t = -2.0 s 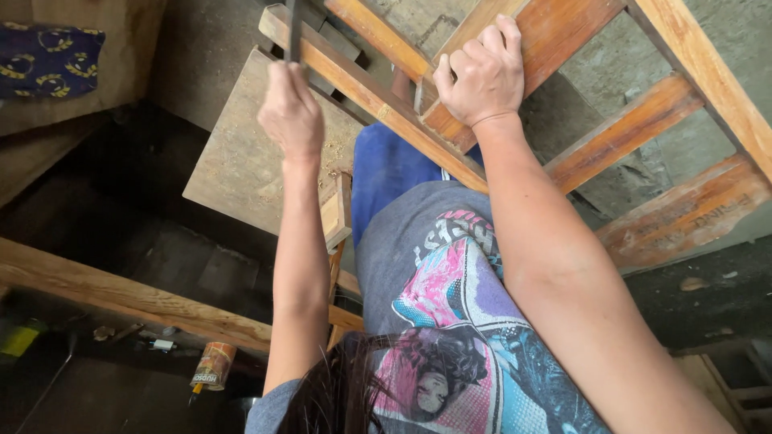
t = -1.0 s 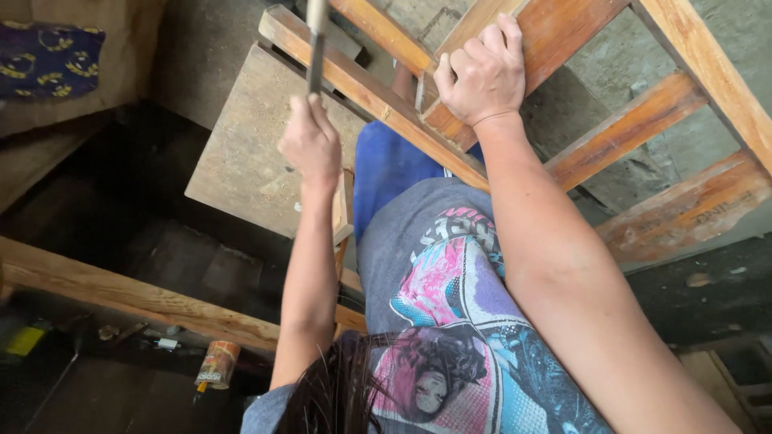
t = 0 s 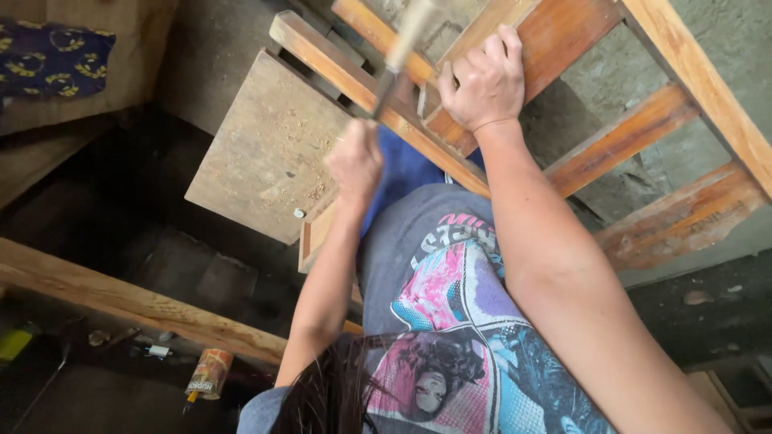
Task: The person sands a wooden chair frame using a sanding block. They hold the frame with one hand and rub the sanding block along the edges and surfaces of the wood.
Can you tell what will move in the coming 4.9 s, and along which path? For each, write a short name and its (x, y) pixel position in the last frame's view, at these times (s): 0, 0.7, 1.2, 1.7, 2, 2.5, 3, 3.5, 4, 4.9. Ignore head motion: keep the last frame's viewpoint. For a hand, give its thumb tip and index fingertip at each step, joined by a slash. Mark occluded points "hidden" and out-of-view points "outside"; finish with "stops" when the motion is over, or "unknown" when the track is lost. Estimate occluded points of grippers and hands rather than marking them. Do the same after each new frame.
small wooden chair frame: (543, 55) (539, 62) (537, 62) (538, 63) (537, 57) (541, 58) (543, 63) (526, 65) (508, 86) (486, 92)
knife with pale wooden handle: (392, 70) (344, 46) (355, 47) (388, 75) (346, 55) (331, 38) (353, 59) (399, 64) (411, 101) (394, 99)
left hand: (370, 126)/(365, 141) (335, 102)/(333, 122) (342, 103)/(340, 123) (362, 124)/(355, 142) (336, 110)/(337, 127) (327, 99)/(334, 113) (342, 124)/(336, 139) (375, 125)/(362, 127) (352, 148)/(361, 148) (346, 144)/(344, 151)
right hand: (444, 61)/(457, 69) (444, 67)/(459, 75) (443, 65)/(458, 77) (443, 68)/(456, 76) (441, 63)/(455, 71) (444, 65)/(459, 74) (455, 63)/(466, 35) (450, 58)/(453, 35) (464, 34)/(468, 4) (425, 35)/(440, 57)

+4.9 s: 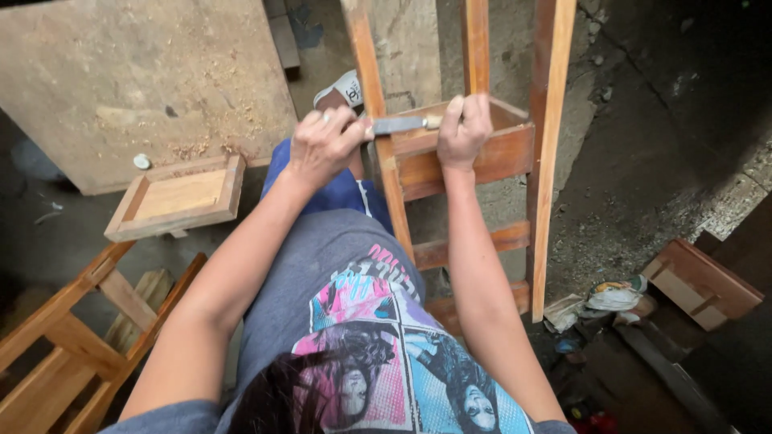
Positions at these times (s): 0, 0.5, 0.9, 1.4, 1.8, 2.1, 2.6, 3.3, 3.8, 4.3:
small wooden chair frame: (476, 163) (487, 159) (491, 159) (491, 163) (491, 163) (490, 166) (492, 168) (497, 171) stops
knife with pale wooden handle: (422, 123) (430, 126) (435, 105) (424, 85) (438, 129) (438, 125) (368, 33) (408, 72) (357, 51) (382, 63)
left hand: (372, 129)/(356, 133) (381, 120)/(365, 130) (389, 123)/(368, 131) (379, 112)/(359, 122) (389, 132)/(363, 140) (393, 139)/(368, 145) (358, 58)/(331, 64) (379, 104)/(350, 110) (355, 67)/(325, 72) (362, 91)/(333, 98)
right hand: (463, 98)/(458, 119) (471, 109)/(462, 124) (486, 130)/(494, 118) (484, 126)/(491, 117) (483, 125)/(489, 118) (485, 128)/(486, 120) (483, 125)/(483, 120) (485, 125)/(482, 120) (486, 131)/(481, 123) (490, 133)/(487, 125)

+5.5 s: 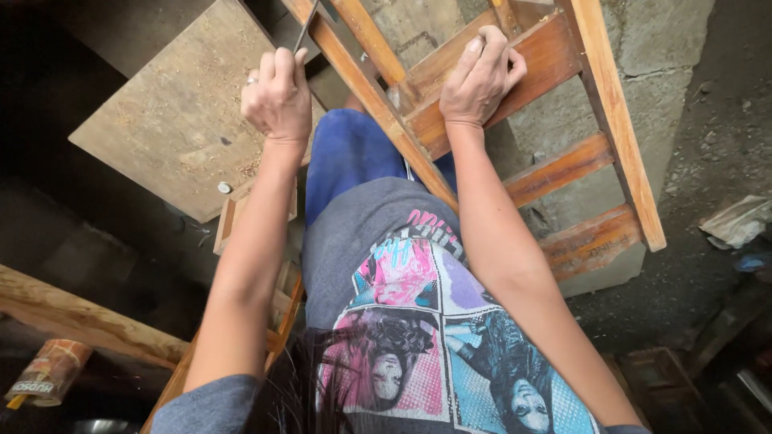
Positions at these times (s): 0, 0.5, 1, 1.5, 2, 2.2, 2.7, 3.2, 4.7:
small wooden chair frame: (509, 92) (516, 90) (513, 92) (517, 93) (518, 93) (525, 87) (524, 88) (529, 59) (504, 81)
knife with pale wooden handle: (311, 14) (355, 66) (393, 110) (344, 46) (313, 12) outside (405, 107) (410, 41) (360, 77)
left hand: (303, 52)/(286, 75) (303, 56)/(286, 76) (367, 139)/(345, 147) (330, 93)/(311, 112) (285, 52)/(271, 69) (299, 29)/(280, 39) (378, 140)/(356, 153) (380, 94)/(364, 112) (336, 103)/(329, 105)
right hand: (480, 46)/(476, 34) (485, 44)/(480, 33) (476, 48)/(475, 36) (484, 47)/(479, 36) (486, 46)/(481, 35) (491, 38)/(486, 30) (506, 39)/(496, 38) (454, 167)/(466, 150) (428, 181)/(445, 171)

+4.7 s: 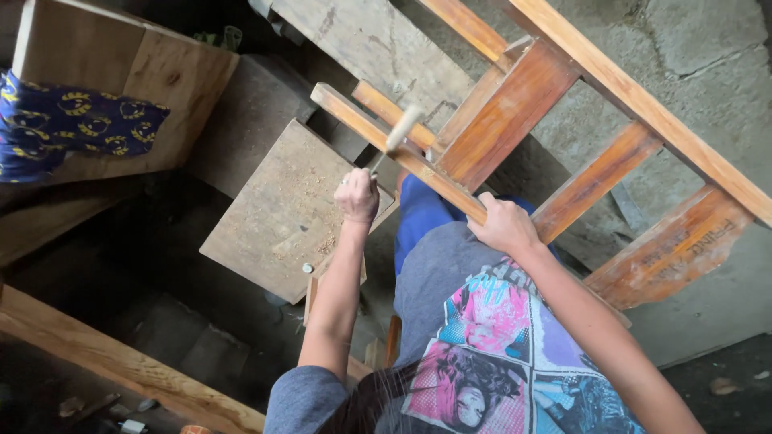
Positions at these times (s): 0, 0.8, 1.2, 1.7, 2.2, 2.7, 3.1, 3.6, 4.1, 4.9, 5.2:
small wooden chair frame: (511, 118) (509, 122) (500, 129) (503, 127) (510, 122) stops
knife with pale wooden handle: (388, 151) (315, 81) (359, 124) (338, 117) (319, 61) (324, 77) (403, 134) (361, 90) (317, 57) (391, 133) (311, 52)
left hand: (373, 175)/(369, 178) (315, 125)/(321, 135) (354, 156)/(347, 173) (344, 148)/(339, 163) (322, 98)/(319, 122) (327, 111)/(325, 129) (386, 161)/(375, 179) (356, 121)/(347, 139) (320, 98)/(318, 120) (378, 159)/(371, 178) (317, 97)/(316, 116)

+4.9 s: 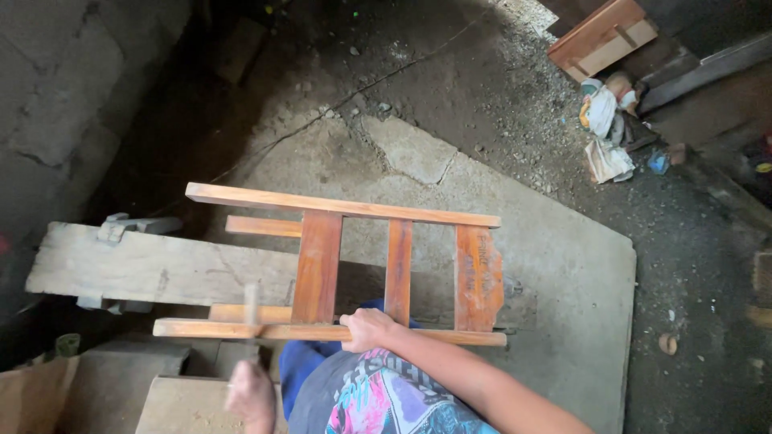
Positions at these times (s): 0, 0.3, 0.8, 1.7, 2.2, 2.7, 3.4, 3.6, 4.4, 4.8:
knife with pale wooden handle: (252, 330) (150, 313) (219, 323) (149, 315) (179, 324) (262, 335) (220, 318) (151, 306) (202, 308) (168, 306)
left hand: (252, 357)/(253, 377) (168, 342)/(176, 358) (218, 359)/(225, 364) (166, 345)/(166, 363) (193, 353)/(196, 372) (251, 373)/(252, 385) (219, 358)/(226, 366) (166, 339)/(163, 356) (203, 346)/(204, 356) (186, 344)/(185, 356)

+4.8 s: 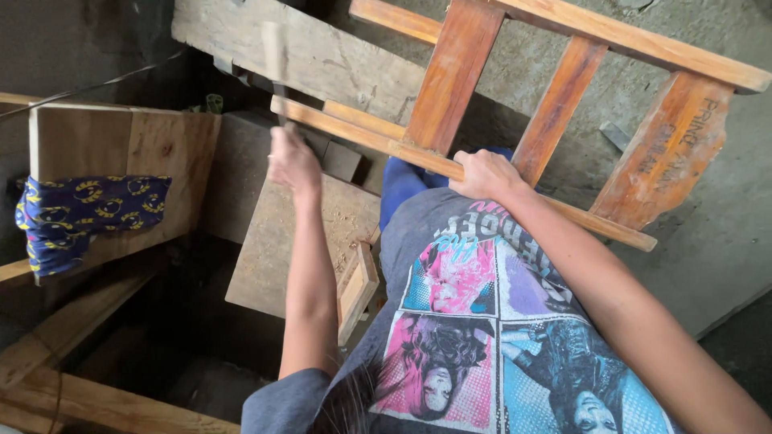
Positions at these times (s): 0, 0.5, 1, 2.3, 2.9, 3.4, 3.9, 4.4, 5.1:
small wooden chair frame: (457, 80) (450, 74) (427, 59) (456, 31) (453, 46) (448, 69) (453, 76) (490, 99) (493, 104)
knife with pale wooden handle: (279, 82) (354, 135) (243, 115) (268, 26) (264, 35) (265, 83) (241, 144) (278, 110) (336, 89)
left hand: (293, 128)/(292, 140) (354, 171)/(355, 179) (270, 147)/(282, 147) (302, 72)/(295, 64) (285, 77)/(280, 81) (285, 120)/(282, 122) (275, 166)/(274, 167) (291, 148)/(294, 152) (335, 130)/(334, 144)
right hand: (446, 183)/(459, 171) (442, 179)/(454, 167) (436, 125)/(461, 106) (435, 137)/(460, 126) (434, 149)/(459, 137) (439, 172)/(464, 159) (447, 184)/(464, 169) (466, 203)/(481, 190) (470, 202)/(484, 193)

